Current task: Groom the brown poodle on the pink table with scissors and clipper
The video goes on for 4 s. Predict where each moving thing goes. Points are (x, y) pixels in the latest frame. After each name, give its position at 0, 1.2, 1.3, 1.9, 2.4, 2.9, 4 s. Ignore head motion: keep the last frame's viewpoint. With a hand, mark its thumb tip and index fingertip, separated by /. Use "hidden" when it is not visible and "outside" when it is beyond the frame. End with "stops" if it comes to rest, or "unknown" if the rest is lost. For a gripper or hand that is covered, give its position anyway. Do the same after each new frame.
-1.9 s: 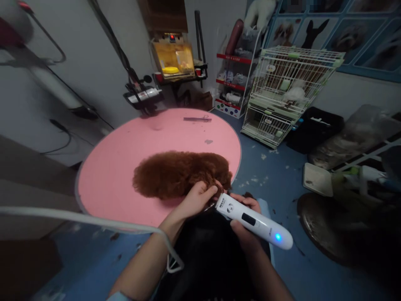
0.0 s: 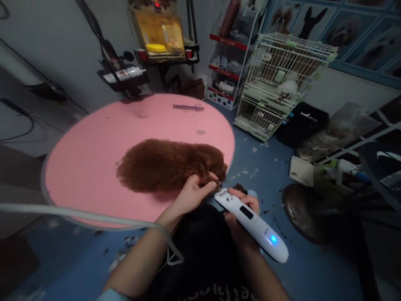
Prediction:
white and black electric clipper: (251, 221) (240, 226) (238, 223) (231, 233) (241, 243) (241, 228) (250, 217)
brown poodle: (170, 166) (176, 166) (175, 166) (175, 165) (174, 164) (175, 165) (180, 164)
left hand: (219, 183)/(216, 180) (220, 179)/(222, 177) (219, 179)/(222, 177) (221, 180)/(223, 178) (220, 176)/(223, 177) (221, 177)/(224, 180) (225, 173)/(228, 175)
right hand: (229, 218)/(242, 204) (223, 222)/(234, 203) (223, 222)/(235, 201) (221, 218)/(225, 216) (227, 221)/(228, 219) (227, 211)/(228, 207) (231, 210)/(242, 201)

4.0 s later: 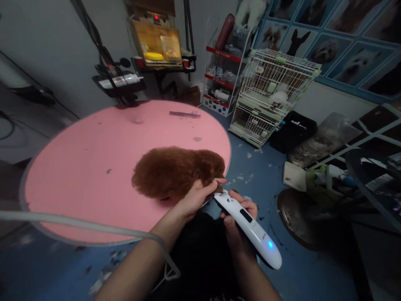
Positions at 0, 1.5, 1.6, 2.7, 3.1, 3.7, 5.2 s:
white and black electric clipper: (248, 226) (230, 210) (247, 213) (235, 249) (248, 243) (236, 255) (242, 217)
left hand: (223, 181)/(226, 182) (218, 188)/(214, 188) (221, 187)/(215, 187) unknown
right hand: (229, 219)/(240, 209) (217, 215)/(217, 210) (237, 216)/(231, 208) (231, 235)/(222, 232) (228, 232)/(229, 221) (223, 239)/(233, 236) (247, 216)/(234, 207)

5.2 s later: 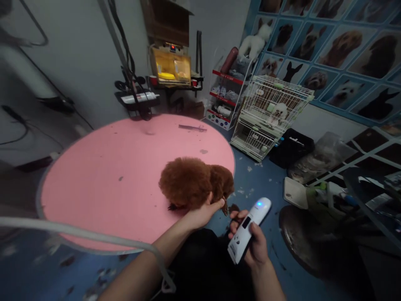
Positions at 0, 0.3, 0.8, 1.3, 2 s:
white and black electric clipper: (249, 229) (236, 221) (225, 225) (243, 215) (245, 200)
brown poodle: hidden (193, 184) (192, 189) stops
right hand: (254, 228)/(241, 218) (240, 217)/(227, 214) (217, 229)/(221, 224) (234, 216)/(233, 210) (241, 202)/(238, 196)

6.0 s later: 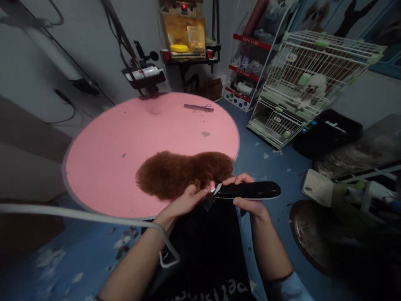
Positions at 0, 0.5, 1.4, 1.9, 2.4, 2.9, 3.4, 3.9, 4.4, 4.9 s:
white and black electric clipper: (247, 191) (240, 197) (245, 217) (240, 239) (243, 230) (237, 250) (234, 257) (239, 249) (234, 236) (243, 249)
brown poodle: (183, 173) (180, 172) (180, 172) (182, 171) (183, 171) (181, 168) (183, 166) (189, 163) (186, 165) (182, 166)
left hand: (213, 189)/(206, 197) (211, 191)/(210, 191) (212, 197)/(210, 189) (211, 195)/(210, 189) (213, 195)/(209, 188) (213, 191)/(211, 184) (214, 191)/(214, 183) (213, 192)/(211, 176) unknown
right hand: (236, 204)/(236, 187) (237, 203)/(235, 189) (238, 211)/(238, 204) (221, 229)/(238, 218) (226, 223)/(238, 212) (224, 232)/(225, 226) (228, 234)/(221, 233) (223, 231)/(221, 225) (218, 229)/(217, 218) (225, 243)/(236, 225)

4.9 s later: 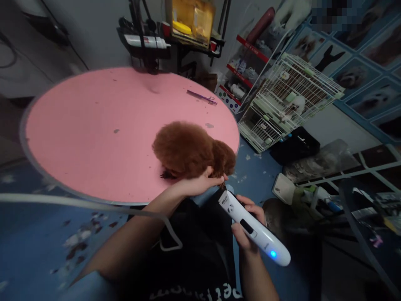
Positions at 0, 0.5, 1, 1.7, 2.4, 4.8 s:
white and black electric clipper: (253, 227) (234, 228) (242, 206) (240, 201) (259, 211) (246, 219)
right hand: (235, 224)/(245, 209) (219, 214)/(227, 207) (228, 209)/(226, 194) (230, 202)/(227, 195) (247, 206)/(253, 198) (245, 226)/(257, 229)

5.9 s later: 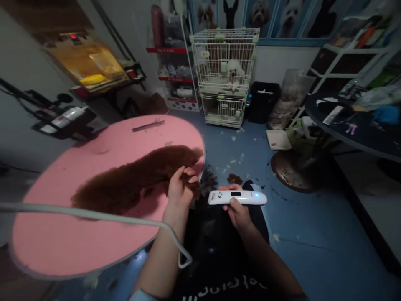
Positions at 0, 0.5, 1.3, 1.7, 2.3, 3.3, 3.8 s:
white and black electric clipper: (237, 197) (231, 189) (226, 189) stops
brown poodle: (135, 180) (132, 174) (124, 183) (130, 186) (131, 184) (119, 183) (120, 181)
left hand: (186, 167)/(184, 170) (187, 170)/(183, 179) (194, 171)/(192, 171) (193, 174)/(191, 172) (190, 174)/(188, 170) (191, 177)/(187, 174) (190, 177)/(185, 173)
right hand: (232, 199)/(231, 190) (227, 191)/(225, 184) (217, 189)/(220, 183) (218, 190)/(221, 183) (215, 194)/(220, 186) (220, 184)/(220, 181) (221, 189)/(223, 183)

